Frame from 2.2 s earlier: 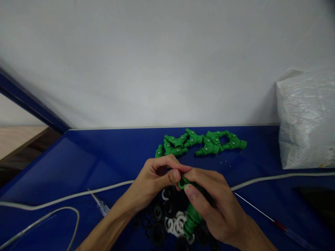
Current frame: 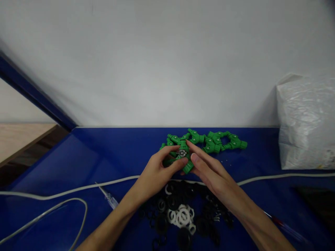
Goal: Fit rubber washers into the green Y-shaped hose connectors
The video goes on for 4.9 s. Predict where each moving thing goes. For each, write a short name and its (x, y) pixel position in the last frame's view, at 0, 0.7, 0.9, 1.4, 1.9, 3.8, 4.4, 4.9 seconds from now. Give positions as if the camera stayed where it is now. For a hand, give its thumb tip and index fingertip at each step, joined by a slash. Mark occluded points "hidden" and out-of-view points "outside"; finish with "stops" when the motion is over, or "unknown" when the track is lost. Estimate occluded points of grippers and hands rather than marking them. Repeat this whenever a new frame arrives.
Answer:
green Y-shaped hose connector: (182, 155) (159, 150) (160, 152) (174, 159) (176, 153) (167, 153) (167, 154) (171, 156)
white rubber washer: hidden (185, 214) (188, 211) (188, 163) (193, 155) hidden hidden (190, 163)
left hand: (188, 159)/(185, 149) (158, 137)/(170, 137) (159, 138)/(172, 138) (179, 152)/(184, 155) (184, 155)/(183, 144) (168, 143)/(171, 136) (167, 144)/(169, 138) (168, 145)/(170, 141)
right hand: (191, 153)/(185, 140) (189, 224)/(177, 218) (194, 216)/(184, 208) (185, 166)/(188, 159) (191, 157)/(193, 155) unknown

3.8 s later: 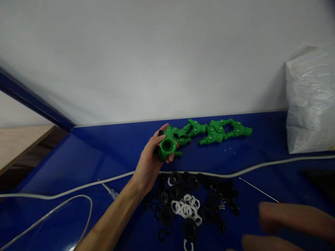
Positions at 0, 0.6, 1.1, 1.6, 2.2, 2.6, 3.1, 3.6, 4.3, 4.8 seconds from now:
green Y-shaped hose connector: (166, 146) (166, 147) (170, 148) (177, 145) (177, 146) (177, 146) (180, 144) (181, 145) stops
white rubber washer: hidden hidden (191, 155) (183, 148) (183, 147) (181, 151) (186, 146) (183, 148) stops
left hand: (166, 135)/(170, 128) (165, 136)/(167, 130) (166, 137)/(169, 133) (173, 140)/(176, 132) (182, 148)/(179, 131) (180, 147)/(174, 128) (180, 147)/(179, 135) (182, 148)/(178, 145) (181, 149)/(182, 145) (180, 151)/(181, 147)

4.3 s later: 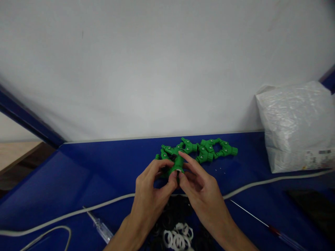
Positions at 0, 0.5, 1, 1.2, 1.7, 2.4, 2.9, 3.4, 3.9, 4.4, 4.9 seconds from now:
green Y-shaped hose connector: (176, 167) (176, 168) (175, 165) (175, 164) (175, 170) (174, 170) (175, 172) (174, 172) (167, 164) (157, 161) (159, 162)
white rubber washer: (178, 171) (178, 171) (177, 171) (176, 170) (175, 172) (173, 172) (176, 173) (175, 173) (167, 164) (158, 158) (161, 158)
left hand: (174, 172)/(175, 167) (173, 174)/(175, 169) (174, 169)/(172, 162) (175, 168)/(172, 162) (177, 169)/(173, 167) (175, 172)/(173, 163) (178, 173)/(169, 172) (177, 170)/(169, 170) (166, 158)/(175, 162) (150, 147)/(161, 164) (158, 152)/(162, 160)
right hand: (178, 173)/(177, 154) (178, 173)/(176, 154) (177, 177)/(176, 151) (177, 176)/(175, 151) (176, 177)/(169, 160) (180, 174)/(172, 160) (183, 174)/(171, 162) (184, 173)/(169, 164) (181, 174)/(173, 154) (173, 211)/(159, 202) (172, 207)/(160, 202)

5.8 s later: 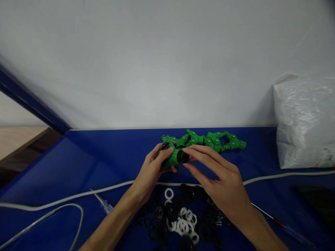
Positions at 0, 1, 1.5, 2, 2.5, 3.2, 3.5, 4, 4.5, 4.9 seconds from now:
green Y-shaped hose connector: (172, 157) (171, 159) (174, 161) (172, 163) (171, 162) (172, 168) (170, 170) stops
black threaded adapter: (183, 157) (182, 160) (185, 162) (183, 163) (182, 161) (180, 170) (178, 171) (177, 173) (179, 177) (181, 173)
left hand: (174, 147)/(175, 148) (177, 149)/(176, 152) (181, 153)/(177, 153) (177, 150)/(179, 157) (176, 150)/(178, 155) (179, 156)/(184, 166) (178, 157)/(185, 165) (177, 157)/(180, 169) (182, 160)/(179, 172) (180, 158)/(187, 165)
right hand: (188, 164)/(182, 152) (194, 167)/(178, 156) (185, 166)/(184, 158) (196, 163)/(187, 159) (196, 163)/(187, 160) (180, 180)/(182, 166) (183, 179)/(174, 163) (181, 184)/(175, 161) (177, 187)/(174, 169) (177, 181)/(177, 167)

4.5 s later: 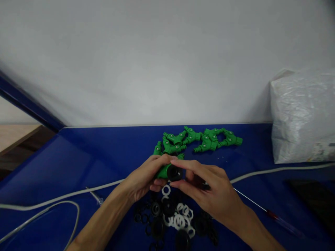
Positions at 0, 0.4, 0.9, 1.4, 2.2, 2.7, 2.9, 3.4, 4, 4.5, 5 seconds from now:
green Y-shaped hose connector: (165, 171) (167, 170) (170, 162) (171, 158) (156, 153) (160, 154) (163, 153) (165, 145) (165, 145) (167, 145) (168, 147)
black threaded adapter: (174, 173) (176, 169) (178, 165) (179, 164) (157, 146) (163, 144) (169, 147) (180, 143) (179, 142) (180, 142) (181, 145)
small white rubber washer: (180, 207) (180, 207) (180, 207) (180, 207) (180, 207) (181, 204) (181, 202) (180, 202) (180, 184) (184, 161) (190, 150)
left hand: (179, 157)/(176, 169) (177, 155)/(184, 162) (179, 150)/(184, 155) (176, 149)/(179, 156) (157, 138)/(168, 137) (158, 141)/(173, 141) (162, 144)/(173, 140) (171, 145)/(166, 132) (172, 146)/(167, 134) (170, 146)/(167, 134) (170, 150)/(169, 136)
right hand: (173, 183)/(170, 165) (173, 178)/(174, 164) (174, 173)/(177, 162) (175, 172)/(178, 160) (180, 200)/(177, 204) (179, 208)/(177, 213) (180, 206)/(174, 209) (182, 204)/(177, 209) (179, 185)/(175, 187) (183, 162)/(182, 162) (190, 154)/(191, 154)

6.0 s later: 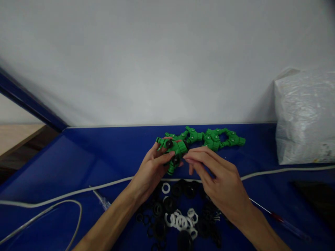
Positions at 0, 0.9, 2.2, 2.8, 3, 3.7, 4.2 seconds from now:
green Y-shaped hose connector: (174, 152) (179, 155) (183, 162) (184, 162) (183, 162) (171, 156) (168, 157)
black threaded adapter: (187, 147) (193, 152) hidden hidden (200, 163) (180, 155) (177, 155)
small white rubber washer: hidden hidden hidden (210, 167) (217, 154) (199, 149) (191, 154)
left hand: (178, 151)/(174, 139) (183, 158)/(178, 145) (188, 165)/(188, 150) (193, 169)/(191, 151) (185, 163)/(188, 146) (167, 140)/(177, 145) (165, 138)/(180, 147)
right hand: (192, 160)/(181, 160) (181, 169)/(183, 168) (188, 161)/(188, 152) (186, 162)/(188, 158) (201, 151)/(195, 145) (197, 151)/(192, 146) (189, 158)/(191, 159)

